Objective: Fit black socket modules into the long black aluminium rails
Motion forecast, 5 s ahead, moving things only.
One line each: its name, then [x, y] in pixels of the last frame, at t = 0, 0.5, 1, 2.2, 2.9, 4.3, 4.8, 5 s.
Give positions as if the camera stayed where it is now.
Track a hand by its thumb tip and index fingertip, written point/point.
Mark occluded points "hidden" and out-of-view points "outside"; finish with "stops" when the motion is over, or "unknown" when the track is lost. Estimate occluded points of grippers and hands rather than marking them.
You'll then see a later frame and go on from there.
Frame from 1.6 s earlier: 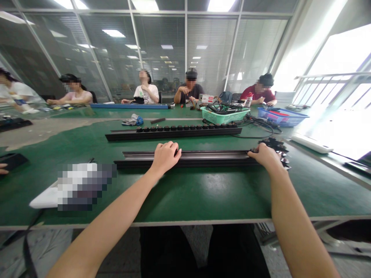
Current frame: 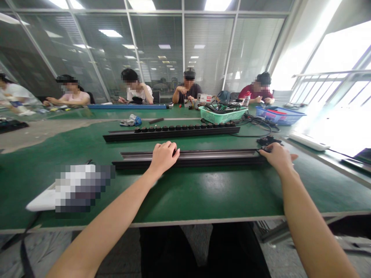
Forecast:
left hand: [178, 150]/[176, 152] [178, 150]/[176, 152] [177, 147]/[176, 151] [168, 145]/[166, 149] stops

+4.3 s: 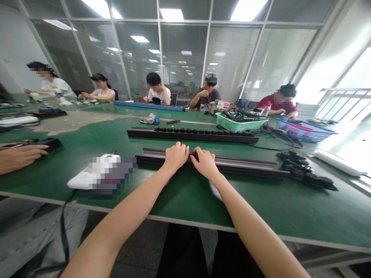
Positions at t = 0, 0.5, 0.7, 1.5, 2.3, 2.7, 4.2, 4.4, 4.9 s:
black socket module: [194, 155] [196, 154] [197, 155] [199, 155] [201, 155] [202, 155] [207, 155] stops
right hand: [192, 156]/[194, 154] [194, 156]/[195, 153] [195, 156]/[195, 153] [197, 156]/[198, 154] [200, 156]/[200, 154] [201, 156]/[202, 153] [205, 156]/[208, 154] stops

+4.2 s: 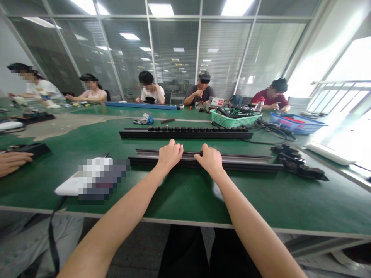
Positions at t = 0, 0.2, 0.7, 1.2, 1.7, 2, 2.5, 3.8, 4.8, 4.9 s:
black socket module: [201, 154] [201, 154] [203, 154] [206, 153] [208, 154] [209, 154] [210, 154] [212, 154] [216, 154] [216, 154]
right hand: [199, 154]/[202, 152] [199, 154]/[202, 152] [201, 154]/[204, 153] [201, 157]/[203, 153] [204, 156]/[206, 155] [204, 156]/[207, 155] [206, 157]/[210, 154] [208, 156]/[212, 154] [211, 156]/[215, 153] [211, 156]/[216, 153]

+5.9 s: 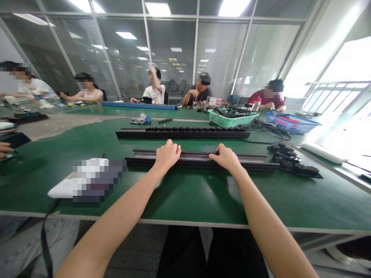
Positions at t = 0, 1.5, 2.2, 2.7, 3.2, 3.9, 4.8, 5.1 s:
black socket module: [216, 153] [220, 153] [222, 153] [224, 153] [225, 154] [227, 153] [231, 155] [232, 155]
right hand: [211, 155]/[217, 153] [215, 156]/[218, 154] [218, 156]/[223, 152] [220, 155]/[224, 153] [221, 156]/[228, 152] [225, 155]/[230, 152] [226, 156]/[230, 154] [228, 156]/[233, 154]

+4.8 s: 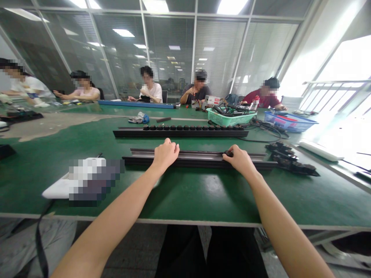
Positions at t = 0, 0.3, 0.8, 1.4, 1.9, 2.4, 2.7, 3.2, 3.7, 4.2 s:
black socket module: [229, 154] [231, 154] [234, 154] [236, 154] [238, 153] [239, 153] [241, 153] [243, 153] stops
right hand: [224, 155]/[228, 153] [226, 155]/[231, 153] [229, 155]/[234, 153] [231, 155]/[237, 153] [232, 155]/[238, 153] [234, 155]/[239, 153] [236, 155]/[242, 153] stops

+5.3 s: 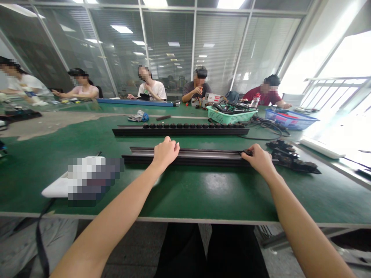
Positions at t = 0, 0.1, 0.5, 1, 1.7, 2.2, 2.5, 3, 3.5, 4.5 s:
black socket module: [249, 152] [249, 152] [250, 152] [253, 153] [257, 153] [259, 153] [260, 153] [262, 153] stops
right hand: [243, 153]/[248, 152] [243, 153]/[249, 152] [245, 154]/[250, 152] [247, 154]/[252, 153] [251, 154]/[256, 153] [253, 154]/[258, 153] [254, 154]/[259, 153] [256, 154]/[261, 153] stops

